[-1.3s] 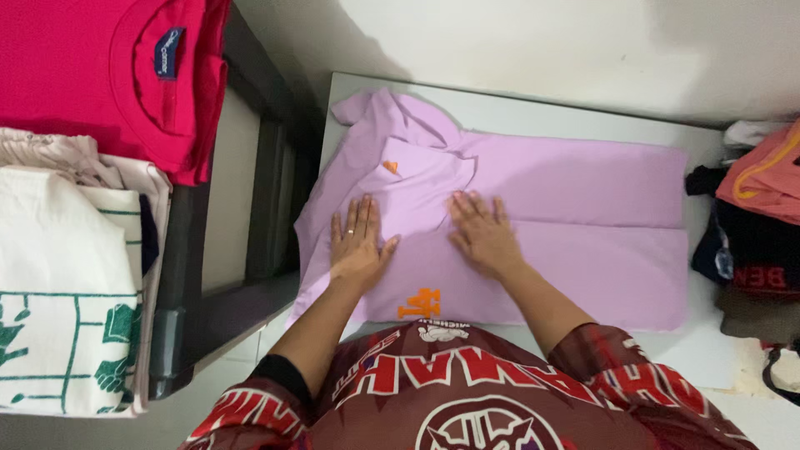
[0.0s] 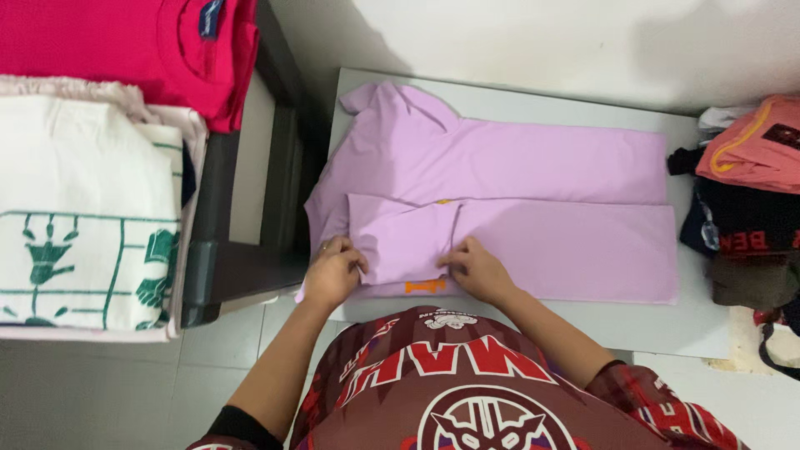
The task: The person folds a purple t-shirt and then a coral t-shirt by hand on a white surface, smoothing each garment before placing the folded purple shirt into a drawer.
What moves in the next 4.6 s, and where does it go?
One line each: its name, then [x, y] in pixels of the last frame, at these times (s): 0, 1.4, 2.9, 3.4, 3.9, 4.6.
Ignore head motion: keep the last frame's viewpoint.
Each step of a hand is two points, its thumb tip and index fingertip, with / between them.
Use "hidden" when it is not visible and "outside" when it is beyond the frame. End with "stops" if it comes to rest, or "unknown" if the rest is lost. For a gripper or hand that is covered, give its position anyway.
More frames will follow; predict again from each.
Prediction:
left hand: [355, 269]/[363, 267] [356, 209]/[357, 191] [411, 244]/[403, 207] [405, 242]/[399, 209] [349, 236]/[333, 207] [368, 238]/[347, 206]
right hand: [456, 271]/[443, 266] [448, 235]/[449, 207] [419, 280]/[440, 209] stops

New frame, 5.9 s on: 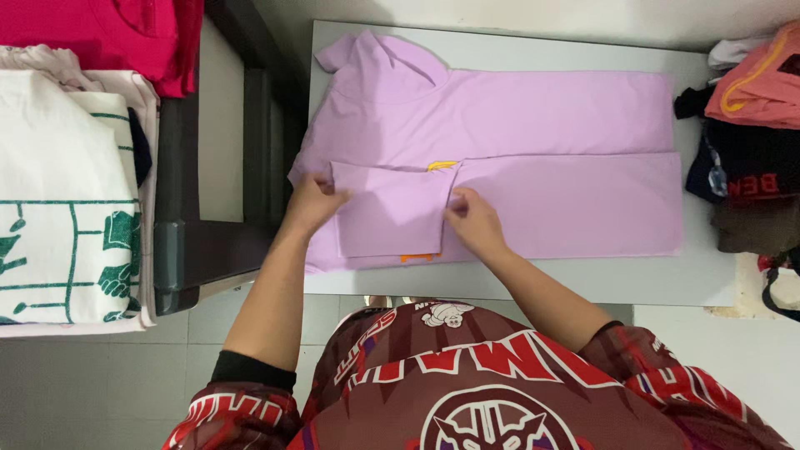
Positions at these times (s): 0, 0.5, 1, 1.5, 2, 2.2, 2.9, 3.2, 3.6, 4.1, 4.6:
left hand: [348, 196]/[326, 181] [361, 220]/[339, 194] [356, 248]/[339, 204] [387, 208]/[386, 174] [368, 208]/[347, 172] [368, 209]/[346, 173] [404, 216]/[402, 182] [359, 213]/[343, 178] [358, 216]/[342, 182] stops
right hand: [445, 212]/[456, 192] [437, 228]/[436, 225] [439, 239]/[440, 220] [403, 222]/[411, 179] [476, 205]/[494, 171] [445, 224]/[452, 190] [414, 223]/[423, 187] [422, 228]/[428, 188] [553, 207]/[575, 180] [495, 227]/[498, 196] [468, 224]/[474, 191]

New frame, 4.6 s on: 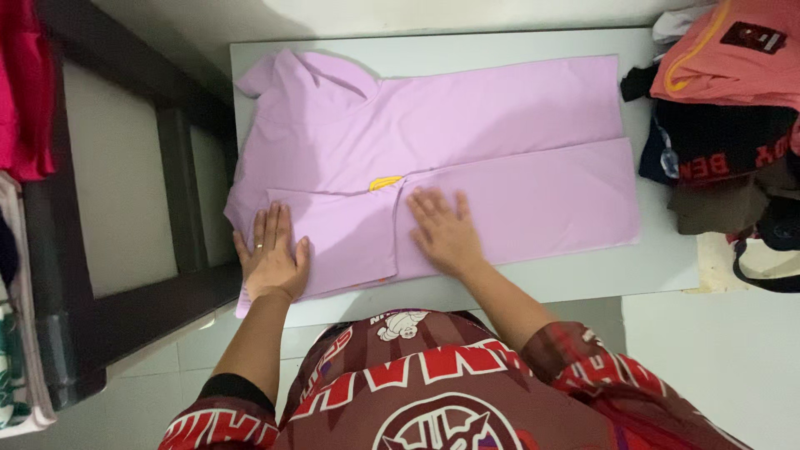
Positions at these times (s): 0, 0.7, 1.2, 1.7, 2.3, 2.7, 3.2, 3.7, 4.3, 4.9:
purple t-shirt: [425, 174] [425, 174] [425, 174] [433, 172] [438, 194] [436, 195] [427, 198] stops
left hand: [304, 241]/[284, 205] [305, 243]/[285, 208] [304, 244]/[284, 210] [300, 305]/[295, 283] [293, 318]/[297, 308] [335, 235]/[339, 217] [318, 194]/[285, 159] [346, 191]/[326, 155] [299, 186]/[270, 156] [338, 174]/[315, 137]
right hand: [422, 227]/[423, 193] [431, 249]/[428, 214] [596, 180]/[620, 154] [622, 232]/[642, 234] [648, 252]/[654, 255] [535, 206]/[549, 183] [436, 184]/[432, 152] [377, 197]/[362, 169] [445, 143]/[460, 103] [531, 131]/[539, 99]

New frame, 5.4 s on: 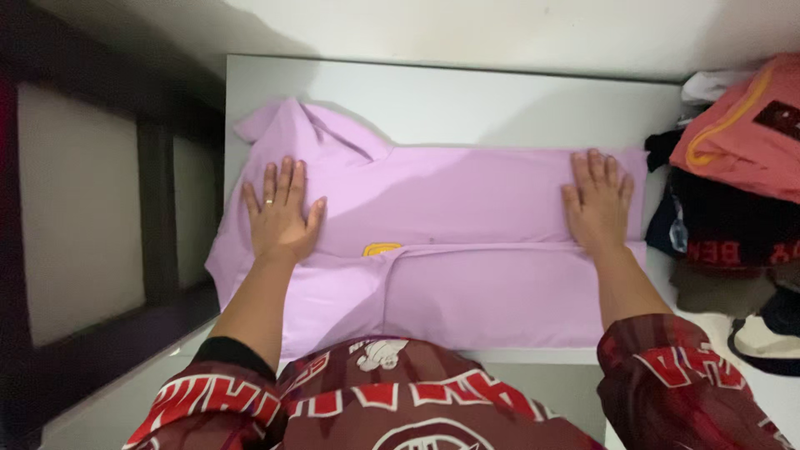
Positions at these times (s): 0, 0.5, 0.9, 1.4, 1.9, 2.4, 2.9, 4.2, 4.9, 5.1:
purple t-shirt: [422, 240] [422, 240] [422, 240] [422, 240] [422, 240] [422, 240] [422, 240] [427, 231] [425, 265] [428, 272]
left hand: [321, 202]/[299, 162] [315, 198]/[297, 161] [315, 198]/[297, 160] [316, 200]/[296, 161] [316, 199]/[298, 161] [313, 200]/[295, 161] [314, 202]/[295, 164] [284, 151]/[271, 146] [262, 275]/[258, 266] [263, 304]/[261, 295]
right hand: [565, 188]/[579, 155] [564, 208]/[582, 174] [514, 258]/[506, 242] [556, 255]/[548, 242] [587, 238]/[603, 215] [460, 219]/[459, 189] [574, 172]/[605, 146] [605, 182]/[607, 176] [630, 268]/[627, 262] [658, 278]/[658, 272]

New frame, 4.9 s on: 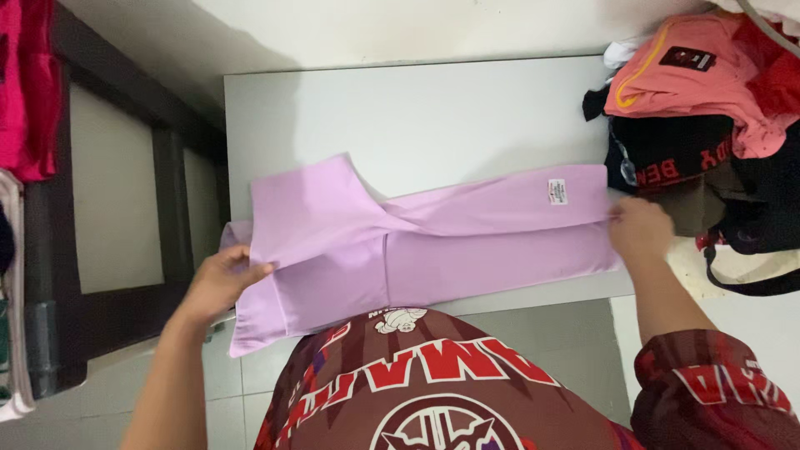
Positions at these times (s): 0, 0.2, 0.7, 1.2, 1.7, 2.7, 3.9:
purple t-shirt: [422, 245] [427, 251] [428, 251] [437, 225] [439, 218] [429, 199] [432, 202]
left hand: [271, 269]/[267, 263] [276, 296]/[273, 290] [266, 253]/[241, 251] [266, 208]/[249, 209] [251, 199]/[250, 209] [312, 243]/[312, 248] [307, 259]/[291, 255]
right hand: [617, 218]/[614, 214] [645, 224]/[644, 218] [567, 209]/[573, 194] [499, 206]/[547, 188] [503, 194]/[548, 173] [400, 225]/[402, 218] [407, 231]/[415, 222]

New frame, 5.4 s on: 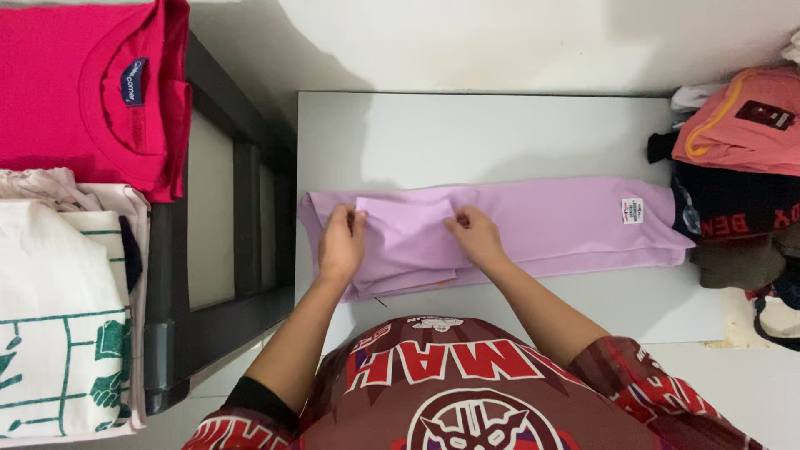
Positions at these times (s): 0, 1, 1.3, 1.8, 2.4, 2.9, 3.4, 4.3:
purple t-shirt: [490, 231] [488, 235] [485, 233] [489, 236] [495, 239] [495, 239] [495, 239] [471, 242]
left hand: [361, 213]/[355, 212] [351, 279]/[345, 257] [361, 298]/[344, 274] [384, 259]/[357, 235] [395, 258]/[359, 211] [355, 223]/[325, 200] [416, 254]/[410, 217] [398, 268]/[397, 232]
right hand: [449, 222]/[456, 218] [468, 261]/[469, 236] [461, 268]/[464, 244] [459, 232]/[468, 209] [465, 260]/[474, 219] [494, 228]/[511, 199] [539, 225]/[558, 196] [621, 230]/[619, 215]

